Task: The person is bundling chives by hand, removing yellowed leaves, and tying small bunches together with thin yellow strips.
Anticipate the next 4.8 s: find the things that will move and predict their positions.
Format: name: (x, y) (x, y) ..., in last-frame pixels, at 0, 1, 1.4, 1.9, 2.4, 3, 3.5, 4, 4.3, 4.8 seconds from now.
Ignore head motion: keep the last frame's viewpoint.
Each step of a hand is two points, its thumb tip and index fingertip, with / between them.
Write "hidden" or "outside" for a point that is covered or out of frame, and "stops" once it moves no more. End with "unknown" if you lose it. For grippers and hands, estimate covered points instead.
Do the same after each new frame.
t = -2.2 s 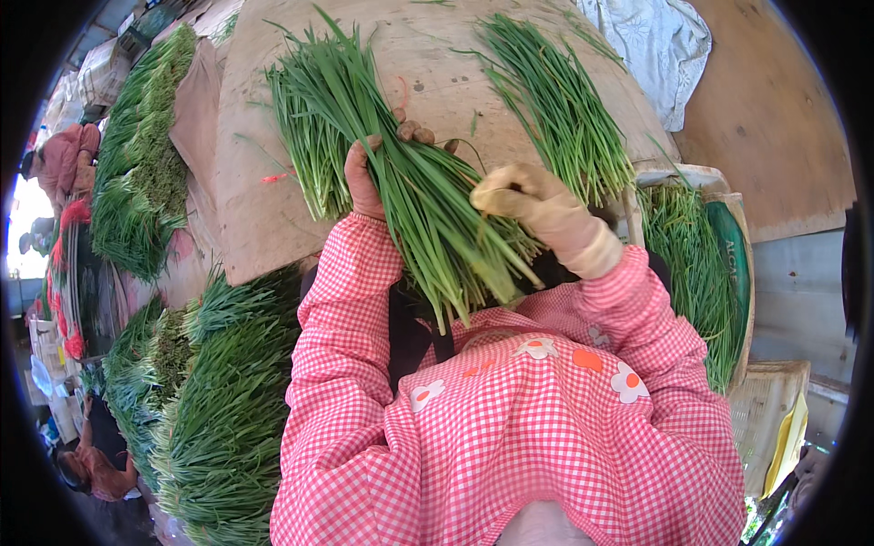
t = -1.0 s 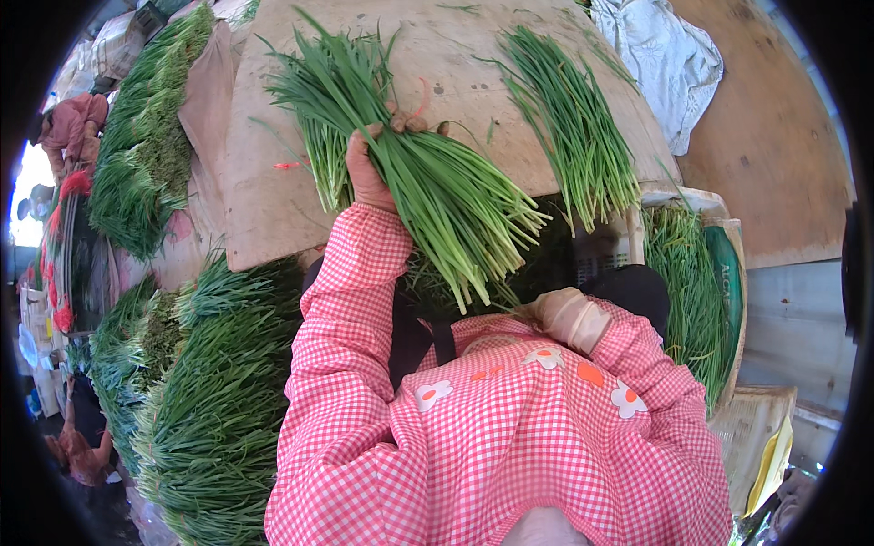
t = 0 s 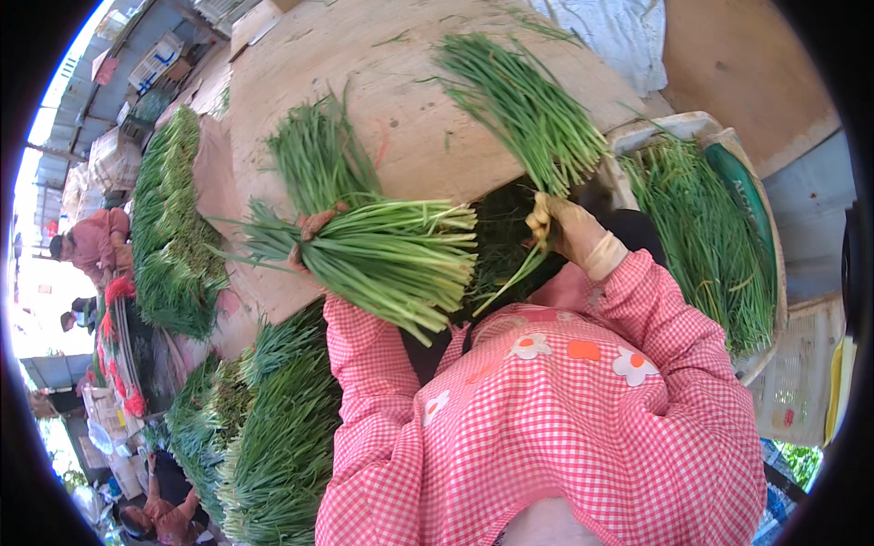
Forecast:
bunch of green chives: (362, 248) (376, 253) (362, 261) (362, 257) (359, 259) (359, 260) (363, 262) (370, 263) stops
left hand: (295, 251)/(302, 234) (329, 237)/(346, 212) (286, 253)/(294, 242) (294, 251)/(301, 236) (290, 254)/(298, 232) (289, 253)/(297, 242) (292, 250)/(304, 248) (295, 249)/(306, 244) (303, 241)/(316, 238) (302, 245)/(315, 241)
right hand: (540, 196)/(539, 218) (412, 236)/(414, 230) (510, 272)/(519, 274) (469, 256)/(469, 269) (520, 229)/(511, 221) (473, 242)/(476, 241) (457, 291)/(438, 276) (497, 253)/(492, 244) (466, 257)/(450, 249) (480, 272)/(456, 230)

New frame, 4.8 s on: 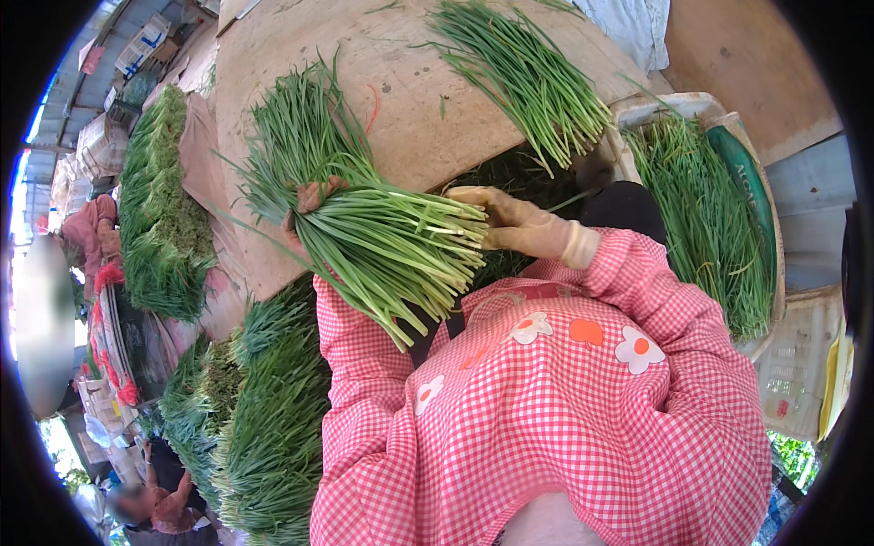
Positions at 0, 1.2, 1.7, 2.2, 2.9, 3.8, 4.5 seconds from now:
bunch of green chives: (366, 235) (369, 231) (359, 220) (370, 215) (356, 216) (356, 225) (354, 229)
left hand: (289, 214)/(302, 210) (296, 206)/(308, 198) (285, 211)/(302, 205) (304, 215)/(319, 188) (298, 233)/(310, 205) (304, 232)/(315, 206) (306, 230)/(318, 205)
right hand: (479, 242)/(454, 198) (462, 213)/(468, 220) (519, 262)/(502, 225) (473, 161)/(471, 165) (573, 189)/(552, 192) (463, 228)/(468, 217) (467, 215)/(475, 201)

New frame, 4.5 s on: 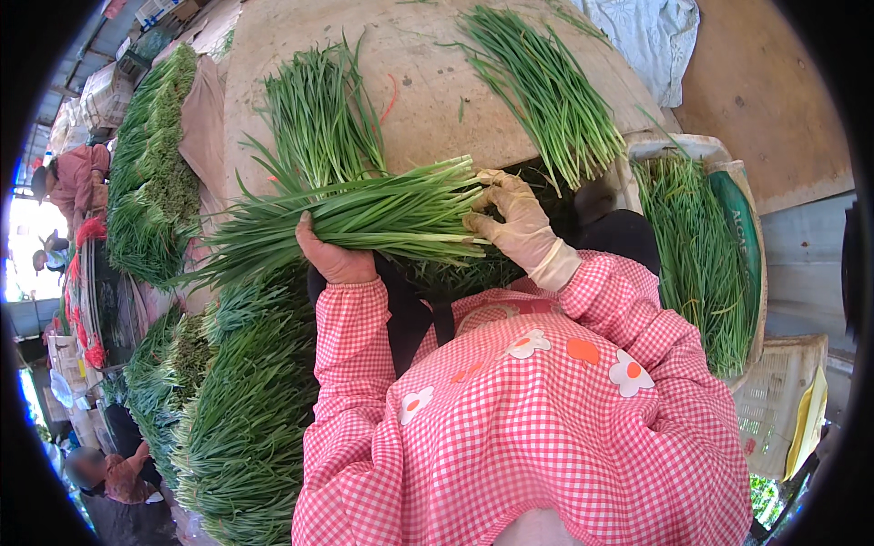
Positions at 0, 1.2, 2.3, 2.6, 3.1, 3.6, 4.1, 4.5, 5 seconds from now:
left hand: (305, 213)/(321, 188) (288, 224)/(300, 194) (295, 218)/(306, 190) (297, 218)/(307, 188) (285, 223)/(296, 194) (293, 217)/(307, 191) (279, 222)/(293, 195) (282, 221)/(298, 199) (293, 216)/(309, 198)
right hand: (472, 221)/(481, 209) (594, 179)/(576, 184) (552, 211)/(552, 200) (468, 262)/(477, 234) (509, 231)/(509, 222) (480, 251)/(485, 246) (534, 256)/(543, 247) (463, 255)/(476, 250) (451, 241)/(464, 228)

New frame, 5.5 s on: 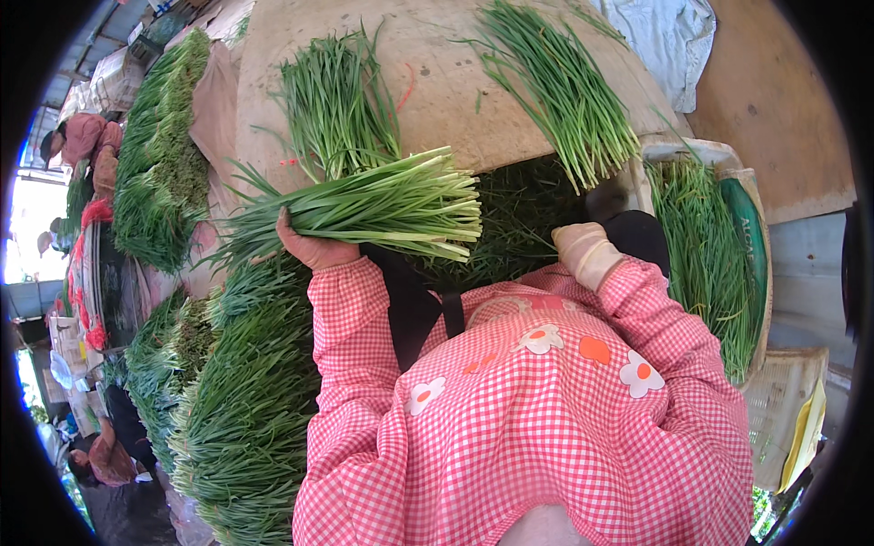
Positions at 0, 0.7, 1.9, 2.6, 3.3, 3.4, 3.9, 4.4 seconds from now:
bunch of green chives: (358, 212) (350, 214) (374, 218) (459, 124) (468, 122) stops
left hand: (280, 212)/(296, 187) (295, 207)/(312, 184) (300, 203)/(324, 183) (443, 76)/(431, 89) (458, 187)/(474, 186) (482, 186)/(496, 178) (506, 196)/(507, 175) (491, 185)/(497, 179)
right hand: (559, 242)/(561, 242) (452, 227)/(469, 222) (502, 272)/(519, 265) (503, 202)/(500, 195) (538, 195)/(537, 170) (515, 200)/(509, 173) (554, 161)/(551, 168) (546, 263)/(551, 253)

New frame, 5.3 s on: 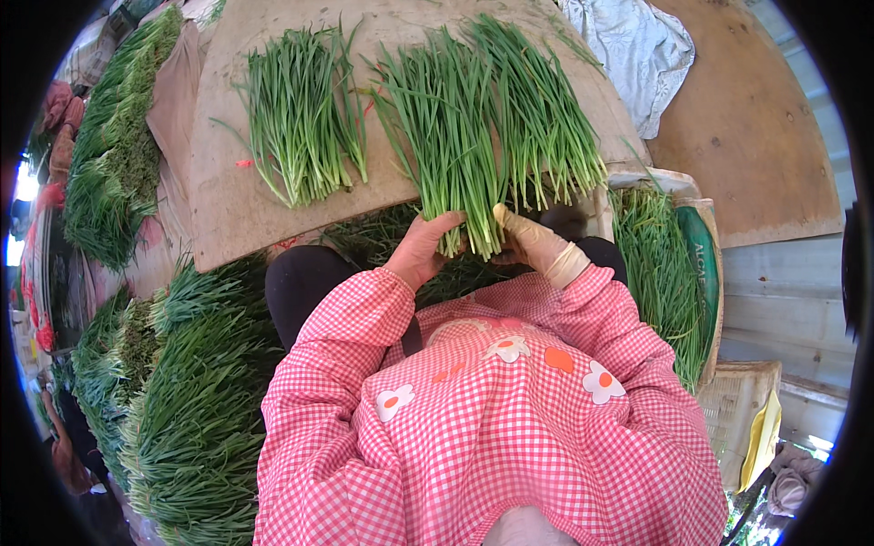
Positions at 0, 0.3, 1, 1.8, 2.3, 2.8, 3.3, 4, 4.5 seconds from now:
bunch of green chives: (448, 143) (448, 142) (433, 137) (455, 155) (457, 157) (454, 156) (477, 139) (484, 146) (484, 144)
left hand: (461, 211)/(463, 202) (462, 214)/(460, 205) (463, 216)/(457, 215) (463, 222)/(488, 228) (470, 229)/(483, 218) (472, 238)/(479, 228) (469, 262)/(472, 241) (467, 251)/(467, 227) (462, 252)/(461, 230)
right hand: (498, 209)/(478, 216) (466, 227)/(467, 214) (608, 106)/(578, 83) (477, 225)/(464, 271) (485, 238)/(498, 246) (479, 229)/(485, 236) (522, 146)/(559, 106) (540, 191)/(535, 183) (443, 313)/(442, 316)

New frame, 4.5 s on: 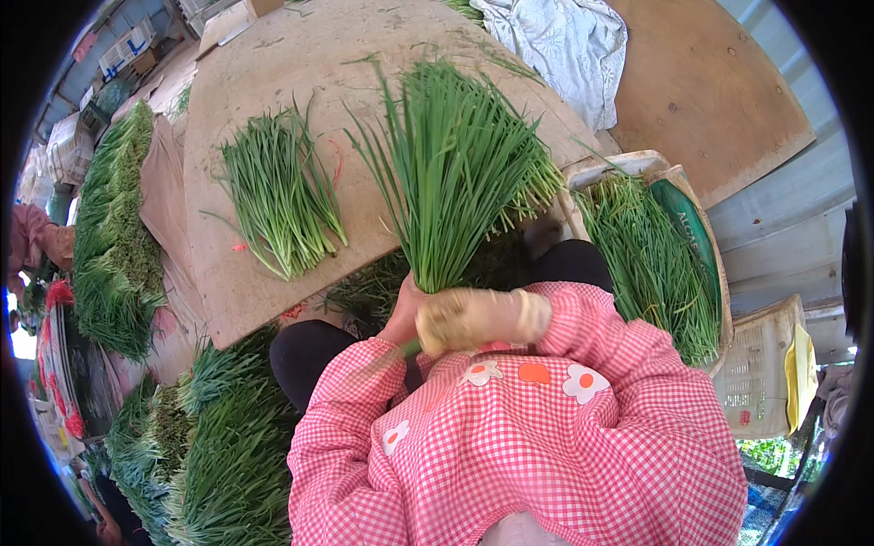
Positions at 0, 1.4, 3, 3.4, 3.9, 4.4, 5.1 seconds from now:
bunch of green chives: (444, 184) (426, 221) (377, 199) (407, 200) (409, 207) (409, 202) (407, 211)
left hand: (448, 287)/(443, 267) (422, 335)/(425, 315) (412, 300)/(409, 289) (433, 299)/(438, 278) (439, 296)/(446, 278) (443, 298)/(448, 277) (437, 290)/(444, 276)
right hand: (431, 344)/(433, 347) (470, 205)/(472, 177) (481, 283)/(474, 259) (438, 255)/(425, 237) (452, 259)/(442, 265) (438, 241)/(457, 237) (451, 270)/(453, 268)

